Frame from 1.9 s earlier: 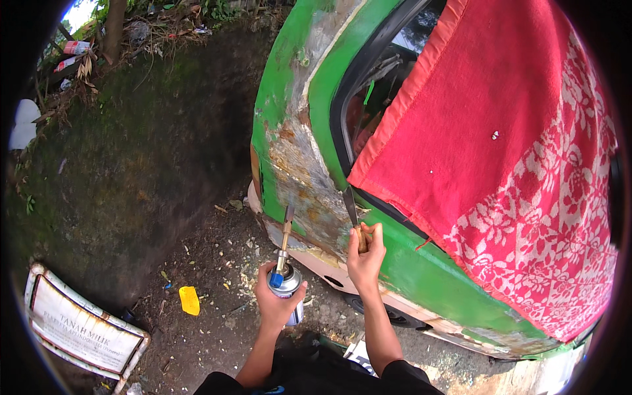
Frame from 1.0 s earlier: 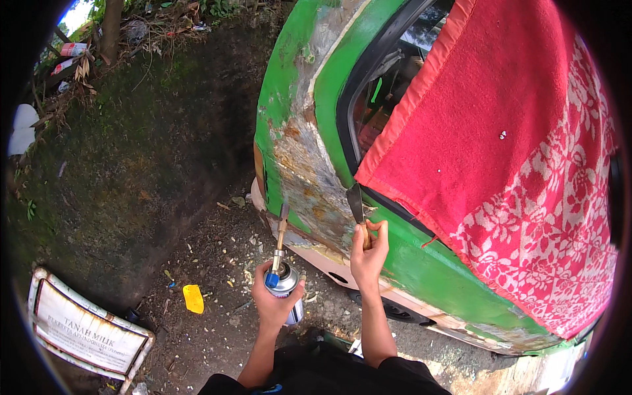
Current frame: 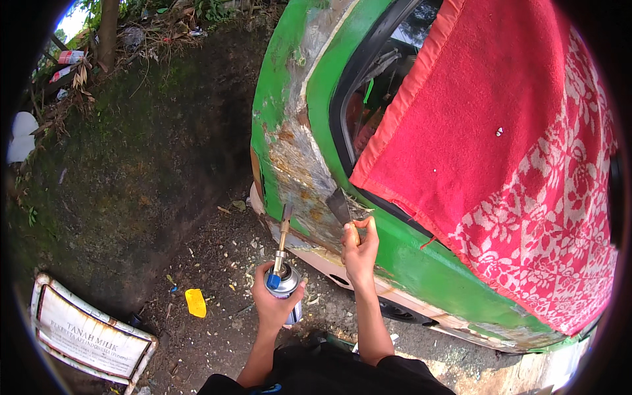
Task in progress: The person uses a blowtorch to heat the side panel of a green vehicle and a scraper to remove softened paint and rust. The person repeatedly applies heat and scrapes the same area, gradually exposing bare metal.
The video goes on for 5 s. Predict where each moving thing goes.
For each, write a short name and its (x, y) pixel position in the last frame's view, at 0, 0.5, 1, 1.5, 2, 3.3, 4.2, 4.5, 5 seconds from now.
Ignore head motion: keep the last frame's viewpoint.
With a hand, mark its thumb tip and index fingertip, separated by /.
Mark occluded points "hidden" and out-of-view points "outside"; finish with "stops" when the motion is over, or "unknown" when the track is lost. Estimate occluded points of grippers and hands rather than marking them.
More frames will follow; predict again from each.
blowtorch with gas canister: (280, 276) (269, 274) (272, 273) (276, 276) (270, 277) (265, 273) (262, 266) (262, 269) (263, 272)
metal scraper with wooden handle: (347, 221) (342, 220) (345, 226) (344, 225) (332, 210) (337, 221) (331, 205) (336, 216) (329, 194)
left hand: (305, 285)/(279, 267) (294, 282)/(267, 266) (294, 281)/(269, 265) (297, 283)/(274, 268) (292, 285)/(267, 268) (288, 281)/(263, 264) (283, 272)/(260, 259) (284, 276)/(258, 260) (285, 279)/(259, 263)
right hand: (345, 228)/(355, 231) (342, 224)/(351, 228) (345, 230)/(354, 234) (343, 226)/(352, 231) (334, 216)/(343, 220) (338, 224)/(346, 227) (333, 211)/(341, 215) (337, 218)/(345, 223) (331, 201)/(339, 206)

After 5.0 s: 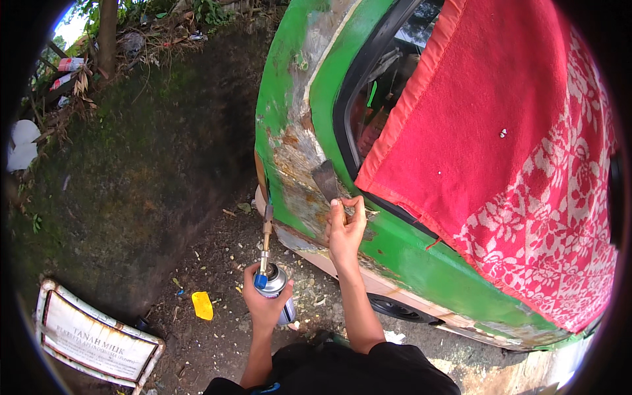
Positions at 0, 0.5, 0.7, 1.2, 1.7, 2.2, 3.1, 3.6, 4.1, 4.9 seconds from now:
blowtorch with gas canister: (269, 276) (270, 274) (274, 272) (263, 278) (269, 274) (284, 273) (292, 270) (264, 269) (265, 273) (268, 282)
metal scraper with wooden handle: (333, 197) (345, 226) (342, 222) (332, 209) (340, 224) (345, 231) (343, 225) (337, 221) (337, 224) (338, 226)
left hand: (291, 283)/(265, 267) (293, 281)/(267, 266) (297, 280)/(271, 264) (287, 284)/(261, 269) (291, 281)/(265, 264) (305, 285)/(282, 265) (313, 281)/(290, 261) (288, 278)/(263, 262) (289, 279)/(261, 262) (289, 290)/(265, 272)
right hand: (335, 203)/(343, 208) (345, 229)/(353, 233) (344, 226)/(352, 230) (334, 213)/(342, 217) (343, 226)/(351, 231) (349, 233)/(355, 237) (348, 227)/(354, 232) (342, 223)/(348, 228) (340, 224)/(346, 229) (341, 228)/(347, 233)

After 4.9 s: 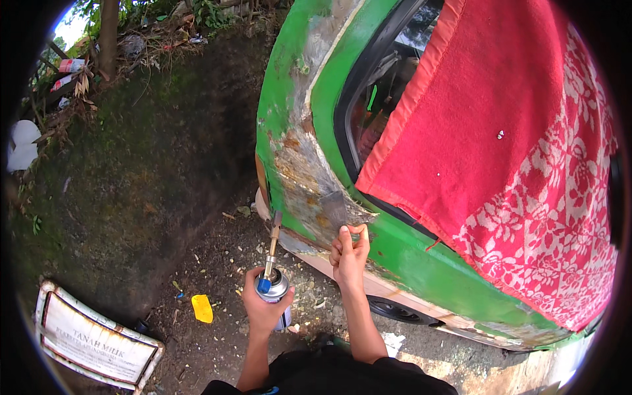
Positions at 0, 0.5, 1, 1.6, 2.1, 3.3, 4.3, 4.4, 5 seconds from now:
blowtorch with gas canister: (271, 280) (270, 275) (272, 279) (279, 277) (282, 274) (314, 271) (284, 274) (284, 275) (284, 280)
metal scraper with wooden handle: (341, 225) (329, 197) (327, 200) (355, 201) (351, 187) (365, 244) (356, 207) (359, 226) (350, 223)
left hand: (292, 288)/(268, 271) (292, 286)/(267, 267) (294, 289)/(269, 272) (301, 287)/(277, 269) (304, 284)/(279, 265) (333, 286)/(311, 265) (306, 283)/(282, 265) (307, 284)/(282, 266) (306, 288)/(282, 271)
right hand: (344, 227)/(349, 232) (335, 203)/(341, 209) (331, 203)/(338, 208) (353, 208)/(361, 213) (349, 192)/(356, 199) (369, 247)/(373, 249) (357, 213)/(364, 218) (360, 226)/(366, 230) (353, 224)/(358, 228)

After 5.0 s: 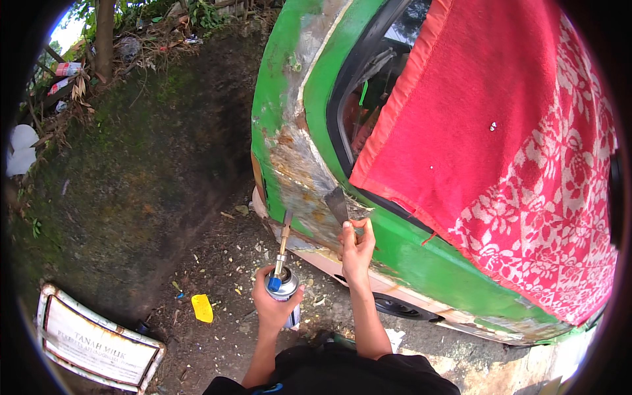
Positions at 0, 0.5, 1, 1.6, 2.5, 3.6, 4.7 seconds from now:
blowtorch with gas canister: (280, 278) (287, 280) (288, 278) (306, 274) (280, 275) (281, 279) (279, 286)
metal scraper with wooden handle: (345, 221) (349, 226) (349, 234) (360, 244) (349, 228) (346, 229) (343, 219)
left hand: (303, 287)/(278, 270) (308, 289)/(285, 272) (309, 289)/(285, 271) (324, 288)/(303, 267) (303, 280)/(278, 264) (303, 290)/(278, 272) (302, 296)/(277, 279)
right hand: (347, 222)/(353, 226) (349, 226)/(355, 230) (353, 234)/(357, 238) (364, 243)/(364, 246) (351, 227)/(355, 232) (349, 231)/(353, 237) (345, 219)/(350, 226)

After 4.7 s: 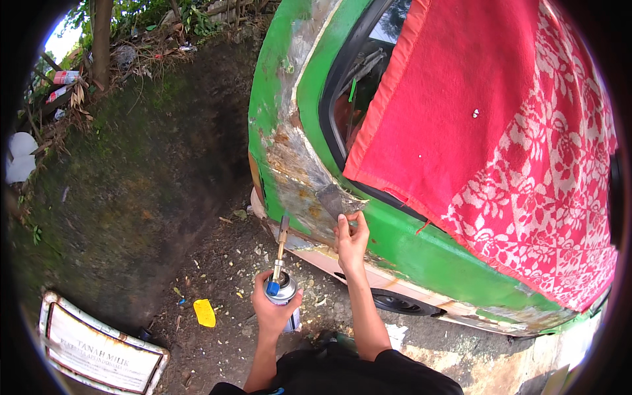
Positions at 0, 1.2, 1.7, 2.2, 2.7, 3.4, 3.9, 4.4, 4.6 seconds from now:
blowtorch with gas canister: (278, 282) (278, 284) (268, 283) (270, 283) (281, 277) (276, 279) (261, 283) stops
metal scraper with wooden handle: (338, 215) (335, 220) (324, 199) (325, 245) (327, 197) (322, 189) (321, 200) (320, 188) (321, 200)
left hand: (301, 292)/(276, 276) (301, 292)/(275, 276) (291, 291)/(266, 278) (293, 291)/(268, 277) (304, 284)/(279, 269) (296, 287)/(273, 273) (285, 290)/(260, 276) stops
right hand: (340, 215)/(345, 222) (336, 215)/(340, 222) (326, 200)/(331, 207) (323, 249)/(328, 248) (328, 201)/(334, 206) (321, 193)/(328, 199) (324, 200)/(330, 207) (321, 191)/(328, 197) (321, 200)/(328, 205)

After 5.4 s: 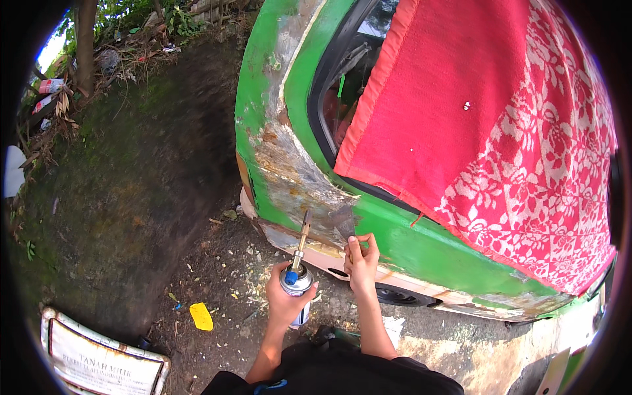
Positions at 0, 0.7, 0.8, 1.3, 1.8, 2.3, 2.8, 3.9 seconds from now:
blowtorch with gas canister: (296, 274) (300, 270) (294, 270) (254, 277) (285, 273) (316, 274) (318, 275) (325, 279)
metal scraper with wooden handle: (349, 236) (352, 228) (352, 222) (346, 212) (348, 236) (370, 234) (373, 233) (382, 224)
left hand: (317, 285)/(294, 269) (321, 280)/(297, 265) (316, 281)/(292, 265) (278, 280)/(251, 269) (307, 282)/(283, 267) (334, 287)/(314, 269) (337, 288)/(316, 270) (344, 291)/(322, 273)
right hand: (352, 237)/(356, 242) (350, 232)/(357, 235) (349, 225)/(357, 228) (342, 211)/(349, 215) (348, 237)/(353, 241) (372, 235)/(376, 239) (374, 234)/(378, 237) (382, 228)/(387, 230)

